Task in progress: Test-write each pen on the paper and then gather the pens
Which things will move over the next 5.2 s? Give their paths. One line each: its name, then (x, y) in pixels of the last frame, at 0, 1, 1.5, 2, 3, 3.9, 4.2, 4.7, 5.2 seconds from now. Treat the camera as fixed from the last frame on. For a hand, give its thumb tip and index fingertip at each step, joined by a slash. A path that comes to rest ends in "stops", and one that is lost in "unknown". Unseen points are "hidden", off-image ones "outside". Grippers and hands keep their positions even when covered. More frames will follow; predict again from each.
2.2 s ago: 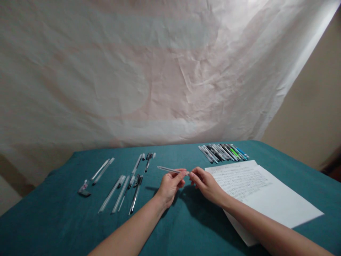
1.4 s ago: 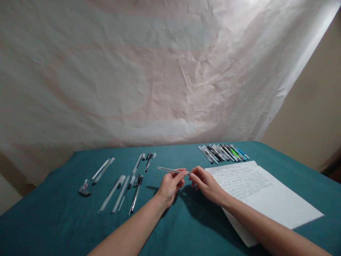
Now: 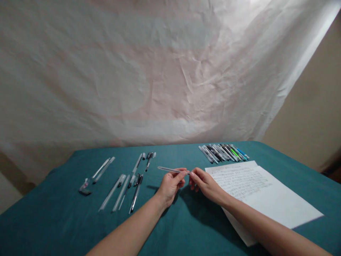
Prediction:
clear pen with black end: (174, 171) (197, 174) (256, 174) (274, 191) (274, 192) (275, 193) (275, 193) (281, 192) (254, 190)
left hand: (185, 173)/(186, 170) (200, 183)/(202, 189) (224, 229)/(230, 208) (226, 235)/(231, 211) unknown
right hand: (192, 174)/(191, 181) (198, 175)/(190, 167) (241, 177)/(241, 179) (257, 192)/(260, 197) (258, 193)/(261, 198) (258, 193)/(262, 198) (258, 193)/(262, 198) (260, 192)/(264, 197) (236, 191)/(236, 191)

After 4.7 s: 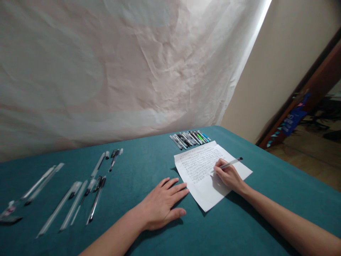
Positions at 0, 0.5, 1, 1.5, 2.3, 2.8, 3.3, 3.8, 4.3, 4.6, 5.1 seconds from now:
clear pen with black end: (228, 165) (209, 168) (152, 187) (154, 191) (157, 181) (156, 182) (155, 181) (157, 183) (156, 185) (153, 182) (143, 170)
clear pen cap: (121, 151) (121, 151) hidden hidden (143, 163) (142, 166) (144, 167) (146, 167) (146, 168) (143, 167) (131, 163)
left hand: (185, 215)/(191, 191) (168, 190)/(171, 177) (119, 154)/(121, 156) (124, 151)/(124, 152) (142, 163)/(143, 159) (140, 166)/(140, 163) (141, 166)/(142, 163) (142, 165)/(143, 163) (141, 165)/(144, 163) (142, 165)/(142, 162) (134, 164)/(130, 160)
right hand: (214, 168)/(217, 172) (196, 173)/(196, 172) (147, 191)/(141, 184) (149, 195)/(143, 190) (155, 189)/(148, 177) (155, 184)/(149, 179) (155, 184)/(146, 178) (155, 185)/(145, 181) (155, 186)/(145, 184) (152, 186)/(141, 180) (151, 176)/(152, 176)

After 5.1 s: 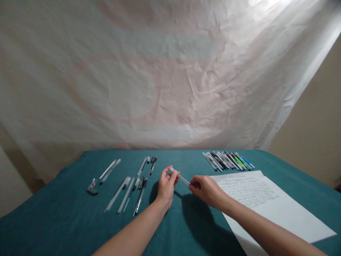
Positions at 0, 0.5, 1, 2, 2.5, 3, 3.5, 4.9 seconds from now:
clear pen with black end: (184, 180) (204, 160) (205, 159) (208, 161) stops
clear pen cap: (174, 171) (199, 155) (202, 155) stops
clear pen with black grip: (153, 166) (153, 166) (153, 166) hidden hidden hidden (175, 177) (181, 179)
left hand: (176, 172)/(172, 167) (177, 172)/(172, 169) (177, 172)/(174, 170) (161, 163)/(164, 160) unknown
right hand: (191, 188)/(190, 188) (207, 163)/(208, 164) (209, 163)/(210, 163) (184, 186)/(185, 186) (185, 185)/(185, 185) (185, 185)/(186, 185) (186, 185)/(186, 185) (186, 179)/(187, 186)

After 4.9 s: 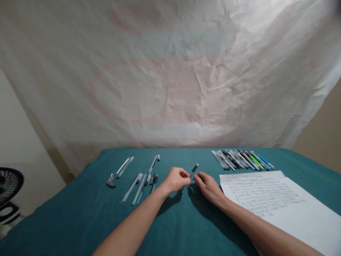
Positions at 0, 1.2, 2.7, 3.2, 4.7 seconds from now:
clear pen with black grip: (190, 176) (213, 159) (181, 162) (180, 163) (193, 169)
left hand: (189, 181)/(190, 180) (199, 182)/(199, 179) (183, 166)/(182, 165) (183, 166)/(182, 165) (192, 174)/(194, 172)
right hand: (195, 176)/(196, 183) (220, 151)/(219, 154) (191, 184)/(182, 182) (189, 188)/(183, 187) (201, 183)/(200, 182)

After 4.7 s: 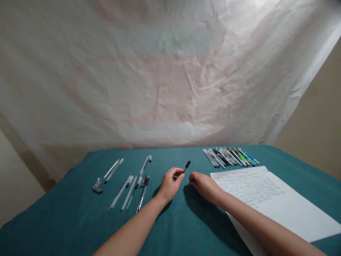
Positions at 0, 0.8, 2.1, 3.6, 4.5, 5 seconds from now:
clear pen with black grip: (184, 170) (187, 175) (189, 176) (190, 176) stops
left hand: (184, 175)/(185, 173) (186, 178)/(189, 176) (187, 179)/(191, 178) (190, 180)/(191, 177) stops
right hand: (193, 183)/(191, 183) (204, 166)/(203, 164) (201, 169)/(199, 169) (201, 163)/(194, 163) stops

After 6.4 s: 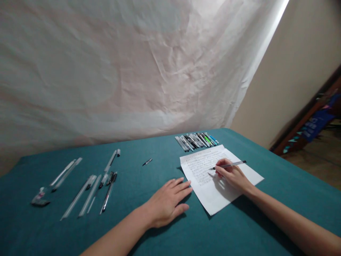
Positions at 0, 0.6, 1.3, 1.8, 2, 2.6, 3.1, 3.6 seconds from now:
clear pen with black grip: (228, 166) (235, 169) (235, 169) (235, 169) (235, 169) (237, 166) (182, 174) (168, 176)
right hand: (217, 168)/(217, 168) (224, 170)/(227, 174) (225, 171)/(227, 174) (225, 171)/(228, 174) (225, 171)/(227, 175) (225, 166)/(228, 171) (173, 173)/(170, 169) (163, 177)/(159, 171)

